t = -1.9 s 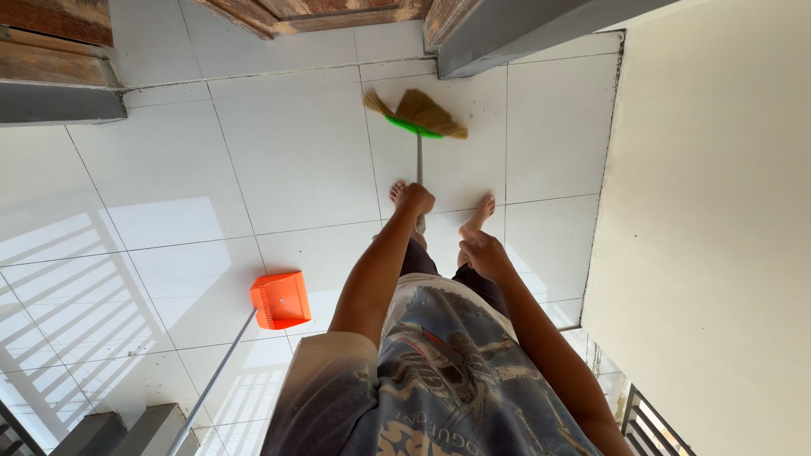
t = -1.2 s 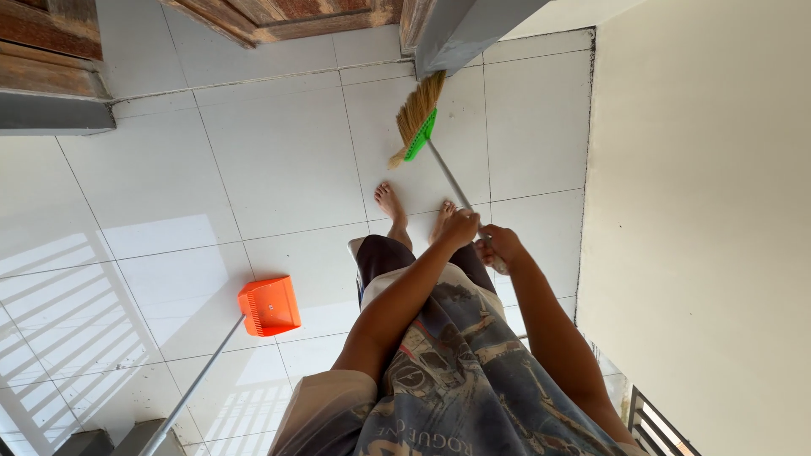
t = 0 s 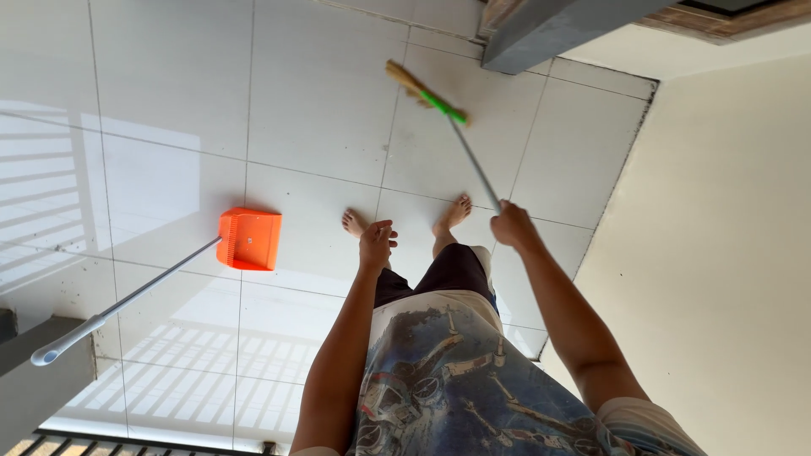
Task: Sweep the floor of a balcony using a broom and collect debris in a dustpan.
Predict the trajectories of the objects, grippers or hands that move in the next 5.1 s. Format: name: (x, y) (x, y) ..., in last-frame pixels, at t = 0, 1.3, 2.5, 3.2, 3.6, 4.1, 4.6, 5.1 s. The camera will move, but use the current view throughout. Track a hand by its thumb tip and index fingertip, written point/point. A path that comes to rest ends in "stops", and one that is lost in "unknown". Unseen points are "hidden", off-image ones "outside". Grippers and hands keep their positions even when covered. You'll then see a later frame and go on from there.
straw broom with green head and grey handle: (444, 109) (295, 117) (269, 185) (290, 196) (348, 126) (337, 185) (447, 171) (292, 224)
orange dustpan with long handle: (247, 239) (247, 239) (247, 239) (246, 236) (240, 234) (272, 210) (282, 194) (283, 194)
left hand: (387, 227)/(391, 223) (277, 245)/(283, 240) (192, 271)/(195, 263) (85, 339)/(77, 328) (89, 346)/(86, 344) (125, 312)/(123, 310) (165, 268)/(162, 269) (141, 255)/(153, 256)
right hand: (499, 218)/(504, 201) (375, 189)/(377, 166) (360, 259)/(358, 234) (384, 256)/(377, 237) (435, 240)/(437, 221) (385, 284)/(390, 262) (447, 275)/(461, 260) (318, 321)/(330, 299)

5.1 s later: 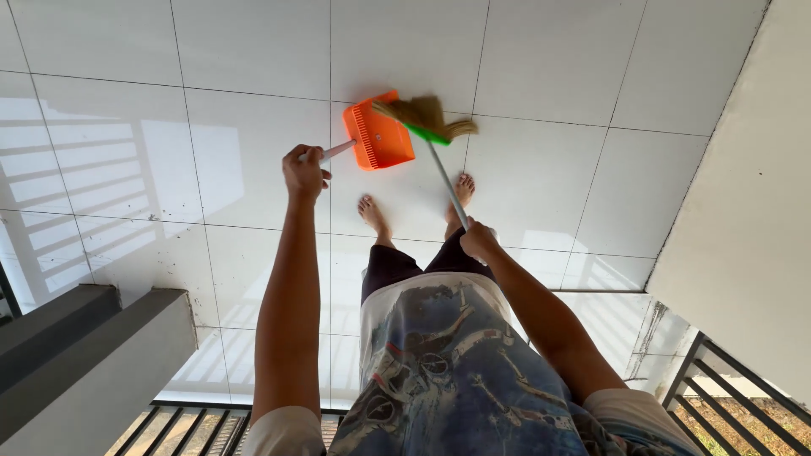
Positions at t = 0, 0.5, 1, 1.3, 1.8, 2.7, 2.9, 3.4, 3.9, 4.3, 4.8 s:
straw broom with green head and grey handle: (428, 136) (426, 149) (512, 202) (395, 196) (420, 187) (321, 165) (370, 130) (333, 139) (268, 210) (354, 254) (390, 291)
orange dustpan with long handle: (376, 133) (375, 140) (358, 159) (360, 162) (353, 163) (327, 147) (323, 140) (316, 137) (313, 138) (302, 145) (283, 189)
left hand: (316, 153)/(325, 156) (310, 173)/(317, 182) (299, 200)/(307, 206) (294, 205)/(302, 210) (260, 223)/(269, 228) (236, 175)/(243, 185) (225, 173)/(231, 182) (205, 154)/(216, 161) (207, 168)/(213, 174) (172, 219)/(176, 226) (164, 243)/(167, 253)
right hand: (468, 237)/(473, 215) (462, 308)/(472, 287) (472, 273)/(478, 276) (409, 291)/(415, 277) (463, 323)/(470, 299) (366, 302)/(373, 284) (398, 272)/(412, 253) (357, 234)/(370, 216) (320, 337)/(330, 309) (366, 406)/(379, 382) (350, 344)/(348, 348)

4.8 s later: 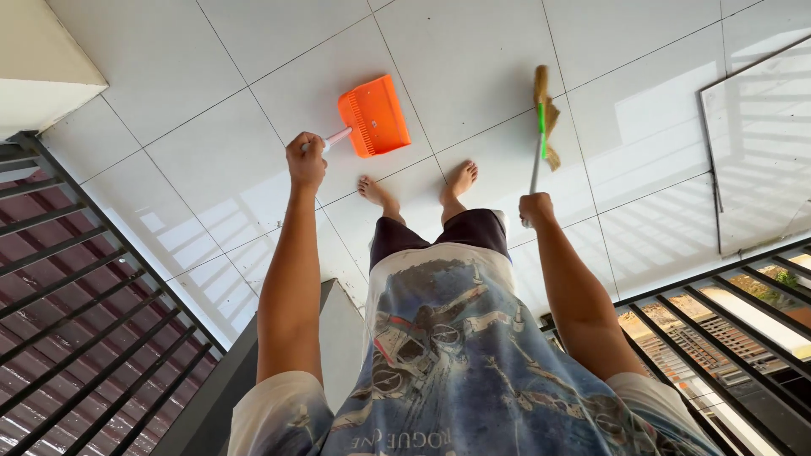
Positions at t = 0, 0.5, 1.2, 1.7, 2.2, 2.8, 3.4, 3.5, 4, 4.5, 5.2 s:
straw broom with green head and grey handle: (542, 122) (353, 147) (517, 186) (378, 190) (441, 182) (329, 150) (346, 204) (381, 207) (305, 230) (258, 217) (236, 32)
orange dustpan with long handle: (373, 118) (335, 125) (359, 150) (366, 181) (307, 205) (235, 199) (229, 218) (229, 225) (219, 250) (218, 225) outside
left hand: (316, 141)/(323, 151) (306, 148)/(310, 157) (320, 167)/(319, 173) (315, 181)/(318, 189) (239, 248)/(245, 252) (176, 234)/(181, 236) (172, 270)/(174, 272) (169, 278)/(172, 279) (168, 285)/(174, 279) (164, 257)/(169, 256) (109, 88)/(109, 82)
right hand: (526, 203)/(525, 211) (417, 251)/(421, 237) (477, 256)/(477, 265) (429, 287)/(421, 280) (484, 294)/(487, 273) (357, 234)/(369, 217) (409, 340)/(414, 314) (422, 334)/(429, 314) (345, 295)/(356, 295) (340, 292)/(342, 276) (388, 145)/(391, 116)

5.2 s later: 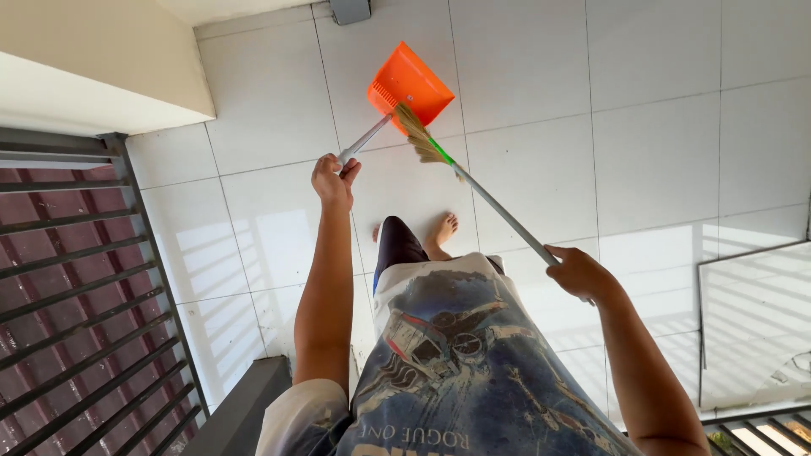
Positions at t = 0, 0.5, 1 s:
straw broom with green head and grey handle: (442, 153) outside outside
orange dustpan with long handle: (408, 90) outside outside
left hand: (333, 165)/(335, 161) (372, 34)/(376, 35) outside
right hand: (549, 269)/(546, 245) (568, 112)/(557, 90) outside

